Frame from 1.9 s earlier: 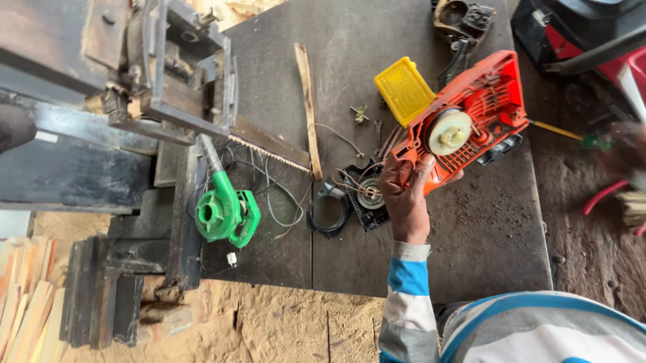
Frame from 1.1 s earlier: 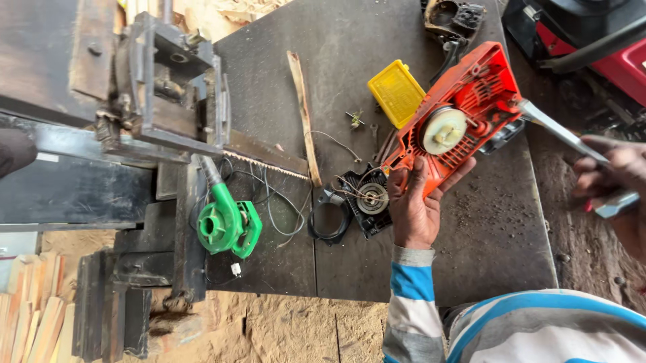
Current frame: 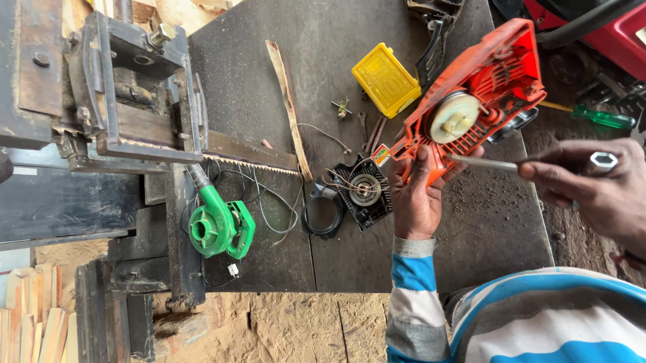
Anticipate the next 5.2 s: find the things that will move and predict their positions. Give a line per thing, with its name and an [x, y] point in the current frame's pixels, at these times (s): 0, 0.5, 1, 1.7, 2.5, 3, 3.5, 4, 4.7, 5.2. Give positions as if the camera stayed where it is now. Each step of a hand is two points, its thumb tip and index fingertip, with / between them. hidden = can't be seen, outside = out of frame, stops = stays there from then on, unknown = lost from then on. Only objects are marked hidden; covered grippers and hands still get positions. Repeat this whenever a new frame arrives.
orange chainsaw starter cover: [472, 105] [480, 107] [480, 109] [485, 110] [484, 106] [482, 102] [494, 103] [504, 103] [500, 105] [505, 103]
metal T-shaped socket wrench with screwdriver tip: [529, 168] [530, 164] [534, 178] [531, 171] [536, 182] [531, 196] [537, 195] [546, 179] [542, 191] [543, 187]
left hand: [424, 152]/[428, 129] [427, 153]/[433, 134] [426, 156]/[431, 127] [436, 163]/[430, 124] [433, 153]/[426, 121] [436, 150]/[431, 114] [459, 150]/[441, 111] [461, 153]/[446, 111] [466, 150]/[448, 109] [468, 152]/[449, 111]
right hand: [525, 168]/[522, 171] [530, 168]/[529, 175] [530, 172]/[529, 181] [537, 178]/[534, 184] [536, 187]/[531, 184] [533, 197]/[530, 189] [539, 196]/[535, 187] [549, 186]/[547, 178] [544, 193]/[544, 180] [543, 195]/[541, 183]

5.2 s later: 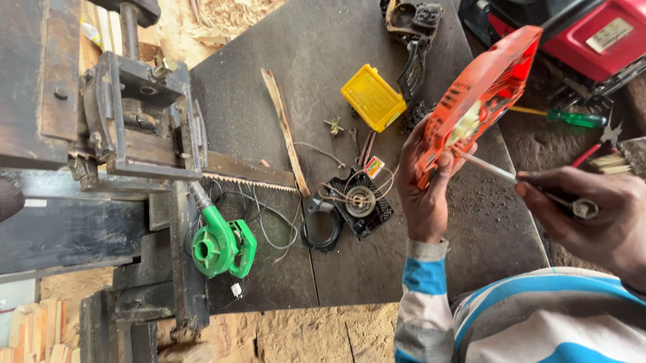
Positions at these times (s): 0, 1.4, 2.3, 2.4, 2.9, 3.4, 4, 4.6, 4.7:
metal T-shaped socket wrench with screwdriver tip: [523, 184] [532, 176] [539, 173] [543, 177] [536, 178] [535, 177] [544, 174] [538, 170] [542, 168]
right hand: [523, 191]/[521, 179] [532, 183]/[533, 175] [542, 177]/[540, 172] [540, 177]/[540, 171] [540, 178]/[541, 171] [538, 182]/[539, 172] [543, 175]/[542, 169] stops

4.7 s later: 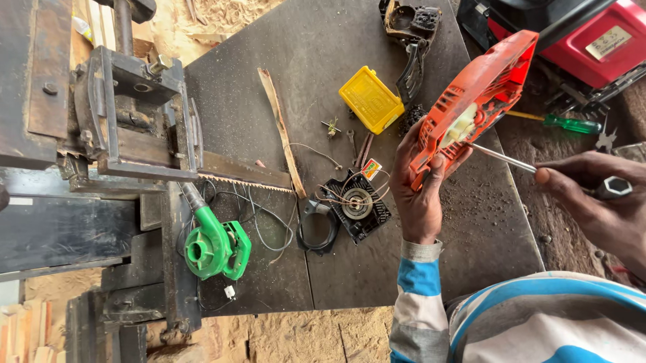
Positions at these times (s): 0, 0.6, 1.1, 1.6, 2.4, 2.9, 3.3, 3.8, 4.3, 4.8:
metal T-shaped socket wrench with screwdriver tip: [540, 171] [534, 169] [545, 172] [543, 172] [544, 173] [546, 174] [535, 180] [538, 183] [548, 165] [552, 165]
right hand: [540, 175]/[542, 171] [537, 176]/[537, 169] [542, 173]/[544, 170] [544, 172]/[544, 170] [547, 173]/[546, 170] [545, 177]/[546, 173] [538, 184]/[540, 177] [542, 183]/[541, 177] [549, 172]/[548, 176] [550, 169]/[556, 169]

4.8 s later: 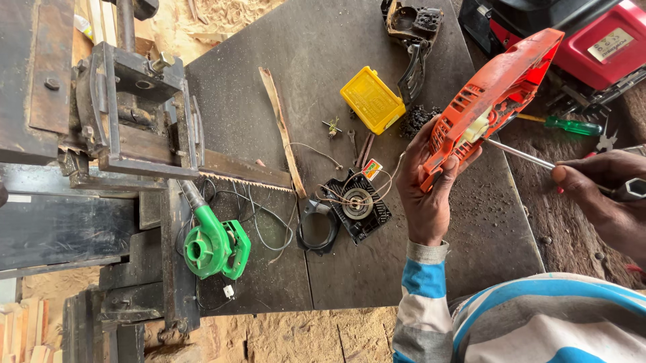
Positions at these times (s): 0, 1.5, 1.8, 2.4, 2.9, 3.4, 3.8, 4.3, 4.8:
orange chainsaw starter cover: [489, 107] [493, 108] [489, 110] [491, 109] [494, 109] [494, 110] [496, 113] [495, 113] [496, 119]
metal T-shaped socket wrench with screwdriver tip: [558, 168] [566, 166] [560, 171] [566, 168] [559, 170] [560, 169] [580, 159] [572, 166] [567, 164]
left hand: [451, 156]/[434, 118] [458, 158]/[441, 122] [454, 158]/[437, 121] [454, 158]/[438, 120] [458, 157]/[441, 120] [455, 158]/[440, 119] [457, 159]/[442, 121] [458, 160]/[442, 121] [461, 160]/[447, 122]
right hand: [556, 173]/[563, 173] [568, 170]/[570, 175] [564, 173]/[567, 177] [565, 166]/[568, 173] [562, 169]/[559, 172] [559, 170]/[559, 173] [571, 161]/[566, 166] [564, 173]/[552, 183] [564, 172]/[564, 177]

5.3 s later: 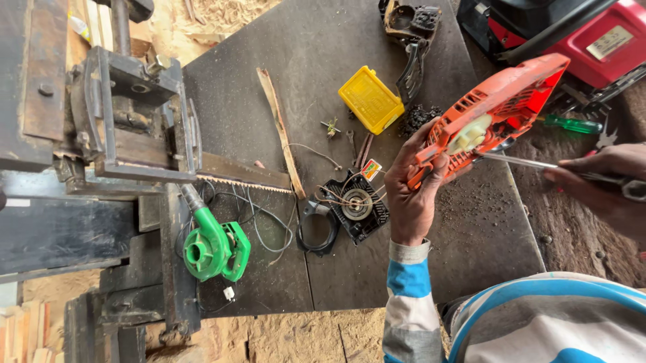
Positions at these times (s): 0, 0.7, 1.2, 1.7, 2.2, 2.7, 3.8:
orange chainsaw starter cover: [487, 120] [480, 122] [486, 126] [502, 128] stops
metal T-shaped socket wrench with screwdriver tip: [557, 168] [578, 150] [572, 159] [572, 156] [575, 154] [573, 159] [573, 160]
left hand: [440, 159]/[431, 123] [433, 161]/[432, 135] [445, 160]/[439, 130] [469, 164]/[454, 126] [481, 166]/[466, 127] [479, 167]/[463, 127] [475, 165]/[460, 128]
right hand: [552, 175]/[552, 183] [569, 161]/[572, 167] [572, 158]/[577, 165] [570, 160]/[577, 166] [574, 154]/[584, 161] [570, 156]/[578, 165] [572, 159]/[579, 166]

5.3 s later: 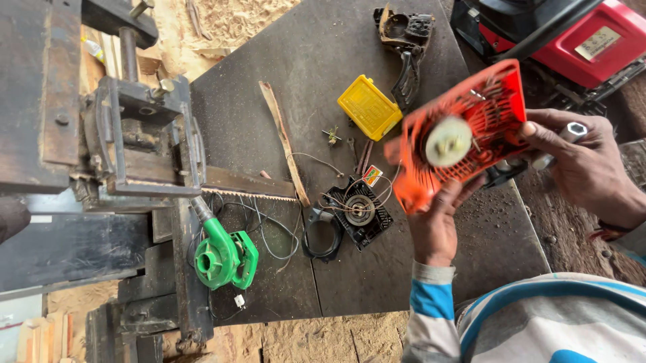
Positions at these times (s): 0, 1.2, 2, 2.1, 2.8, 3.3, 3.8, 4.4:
orange chainsaw starter cover: [461, 135] [443, 155] [451, 156] [447, 154] [450, 151] [447, 151] [468, 147] [459, 147]
metal T-shaped socket wrench with screwdriver tip: [555, 149] [523, 175] [539, 180] [535, 178] [530, 174] [535, 171] [529, 172] [517, 172]
left hand: [450, 180]/[427, 144] [452, 166]/[429, 149] [456, 171]/[430, 157] [456, 169]/[433, 155] [458, 168]/[442, 155] [457, 164]/[436, 146] [471, 165]/[450, 149] [464, 162]/[451, 153]
right hand: [528, 129]/[512, 114] [536, 191]/[524, 173] [541, 189]/[529, 174] [543, 190]/[531, 175] [531, 184]/[528, 167] [536, 181]/[538, 165] [529, 185]/[531, 169] [525, 190]/[524, 174]

